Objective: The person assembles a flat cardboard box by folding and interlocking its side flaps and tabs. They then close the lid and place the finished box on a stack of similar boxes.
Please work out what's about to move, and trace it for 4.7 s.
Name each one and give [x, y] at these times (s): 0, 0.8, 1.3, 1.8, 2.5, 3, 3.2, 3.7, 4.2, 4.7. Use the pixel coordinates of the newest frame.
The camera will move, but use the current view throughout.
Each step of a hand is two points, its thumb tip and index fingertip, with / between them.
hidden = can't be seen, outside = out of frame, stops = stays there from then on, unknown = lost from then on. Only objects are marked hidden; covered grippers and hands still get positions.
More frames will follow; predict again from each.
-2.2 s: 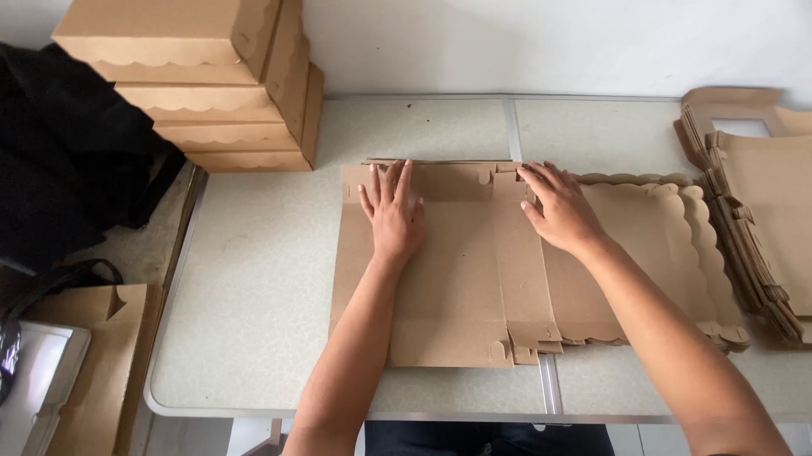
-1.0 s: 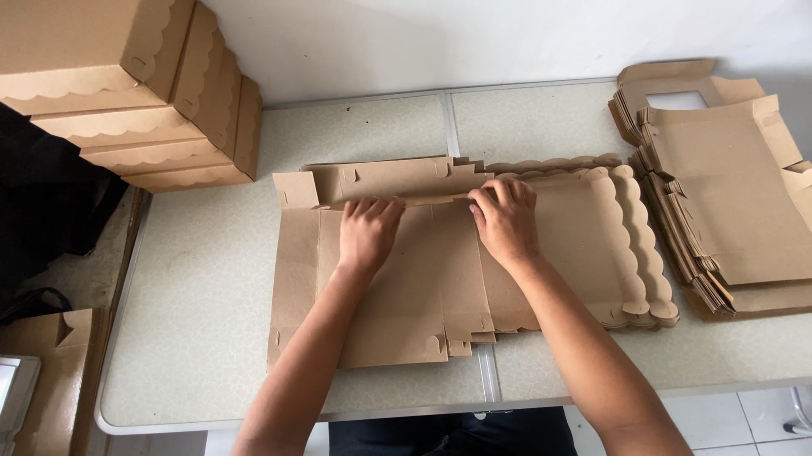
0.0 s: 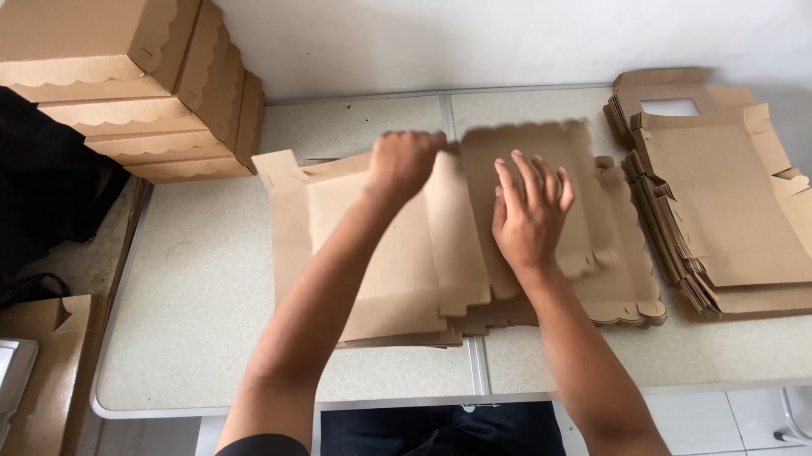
brown cardboard box with scalloped lid: [450, 234] [418, 178] [430, 223] [428, 223] [423, 215] [419, 220] [419, 219] [420, 216] [427, 213] [427, 214]
left hand: [426, 142]/[437, 149] [345, 76]/[327, 83] [345, 183]/[349, 182] [357, 172]/[367, 166] [363, 200]/[370, 164] [346, 195]/[349, 157] [348, 210]/[347, 164] [331, 215]/[338, 170] [344, 203]/[348, 177] [344, 215]/[348, 175]
right hand: [502, 186]/[498, 164] [506, 204]/[509, 197] [517, 201]/[513, 162] [495, 200]/[501, 162] [497, 207]/[508, 178] [499, 201]/[495, 172] [506, 213]/[503, 176] [516, 208]/[515, 171] [517, 207]/[515, 166] [520, 203]/[515, 162]

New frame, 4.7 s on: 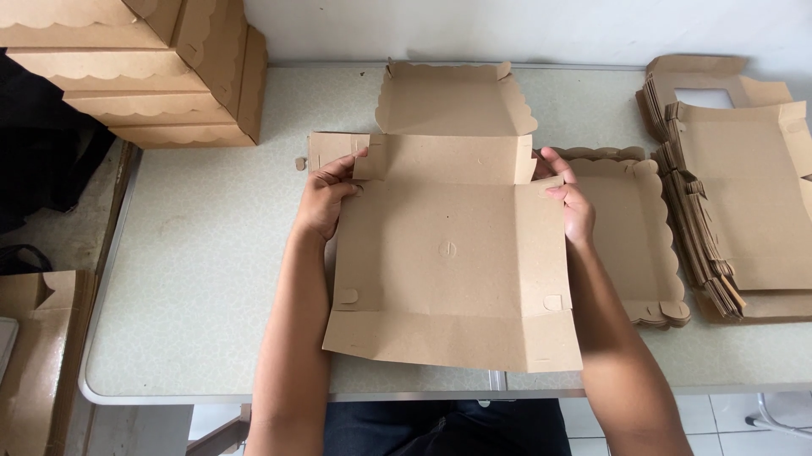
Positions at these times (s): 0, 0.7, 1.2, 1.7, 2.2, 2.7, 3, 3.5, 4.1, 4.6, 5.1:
brown cardboard box with scalloped lid: [449, 200] [455, 206] [459, 208] [448, 208] [461, 200] [459, 193] [436, 193] [408, 203] stops
left hand: [358, 197]/[365, 153] [370, 195]/[374, 174] [370, 195]/[378, 168] [372, 172]/[372, 161] [389, 175]/[384, 180] [449, 202]/[416, 157] [506, 222]/[486, 210] [481, 204]/[476, 209] [472, 213]/[468, 215] [475, 218]/[470, 212] [470, 225]/[469, 214]
right hand: [549, 194]/[546, 149] [549, 190]/[545, 156] [560, 183]/[552, 147] [535, 182]/[522, 160] [533, 195]/[535, 189] [533, 198]/[539, 195] [509, 199]/[510, 195] [474, 216]/[496, 195] [489, 215]/[493, 222] [485, 212]/[490, 223] [480, 211]/[484, 225]

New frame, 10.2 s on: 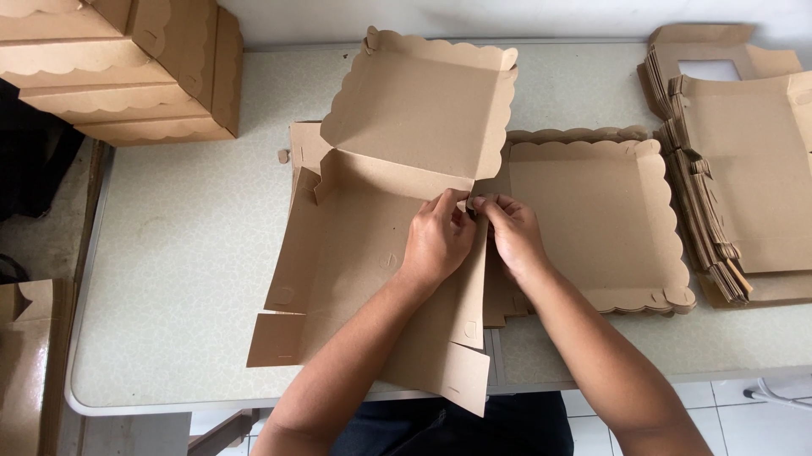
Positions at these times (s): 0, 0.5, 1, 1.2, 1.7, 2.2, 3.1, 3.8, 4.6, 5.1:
brown cardboard box with scalloped lid: [391, 198] [393, 197] [394, 199] [395, 199] [401, 200] [443, 182] [472, 172] [491, 183] [497, 178] [498, 181]
left hand: [459, 219]/[465, 199] [468, 225]/[470, 199] [464, 203]/[469, 197] [466, 204]/[474, 209] [478, 213]/[477, 220] [351, 187]/[337, 171] [374, 205]/[377, 202] [404, 235]/[407, 240] [401, 215]/[395, 229] [400, 187]/[396, 199]
right hand: [478, 199]/[477, 208] [479, 195]/[480, 208] [473, 202]/[480, 218] [470, 205]/[478, 222] [492, 212]/[498, 224] [529, 184]/[530, 190] [559, 238]/[550, 185] [447, 275]/[445, 238] [413, 176]/[427, 176] [419, 186]/[426, 192]

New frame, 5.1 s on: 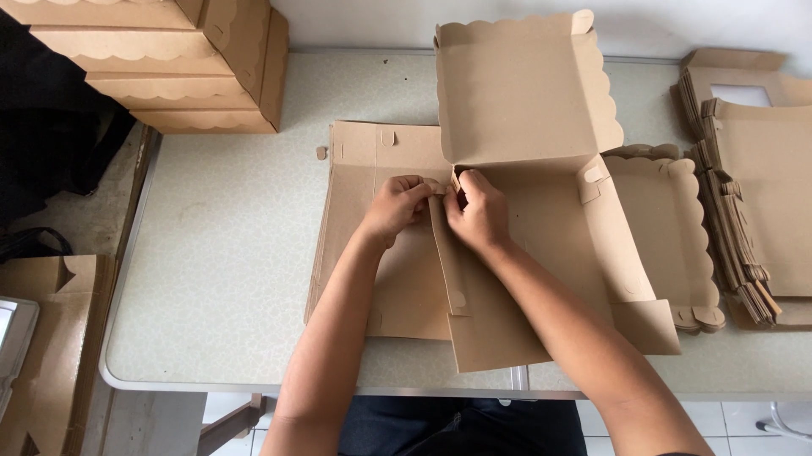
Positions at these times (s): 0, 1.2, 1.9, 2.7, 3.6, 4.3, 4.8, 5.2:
brown cardboard box with scalloped lid: [533, 187] [526, 189] [525, 188] [527, 188] [501, 193] [454, 160] [416, 140] [439, 132]
left hand: [437, 188]/[432, 199] [440, 186]/[439, 193] [433, 184]/[433, 192] [448, 179]/[448, 186] [421, 207]/[403, 216] [380, 165]/[374, 165] [337, 145]/[340, 127] [372, 132]/[357, 98]
right hand: [452, 189]/[459, 194] [449, 196]/[449, 186] [447, 198]/[451, 183] [458, 192]/[456, 190] [450, 234]/[433, 220] [539, 180]/[554, 133] [529, 207]/[539, 171] [547, 205]/[554, 200]

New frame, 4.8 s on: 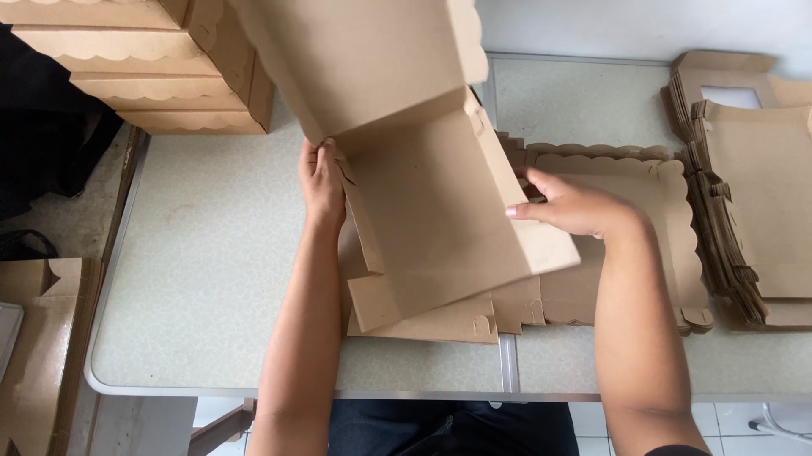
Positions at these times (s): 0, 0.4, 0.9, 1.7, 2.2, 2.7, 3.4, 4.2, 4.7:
brown cardboard box with scalloped lid: [409, 142] [431, 134] [442, 143] [478, 150] [493, 150] [490, 153] [485, 163] [485, 167] [478, 157]
left hand: [330, 146]/[332, 128] [363, 134]/[348, 99] [368, 149]/[356, 122] [392, 212]/[397, 153] [401, 209]/[404, 154] [429, 265]/[407, 170] [427, 286]/[411, 160] [416, 267]/[413, 228] [400, 228]/[398, 215]
right hand: [520, 210]/[531, 174] [540, 208]/[547, 203] [498, 244]/[503, 230] [414, 292]/[419, 298] [429, 261]/[439, 277] [415, 259]/[450, 260] [588, 265]/[606, 257] [585, 279]/[588, 258] [590, 252]/[607, 229]

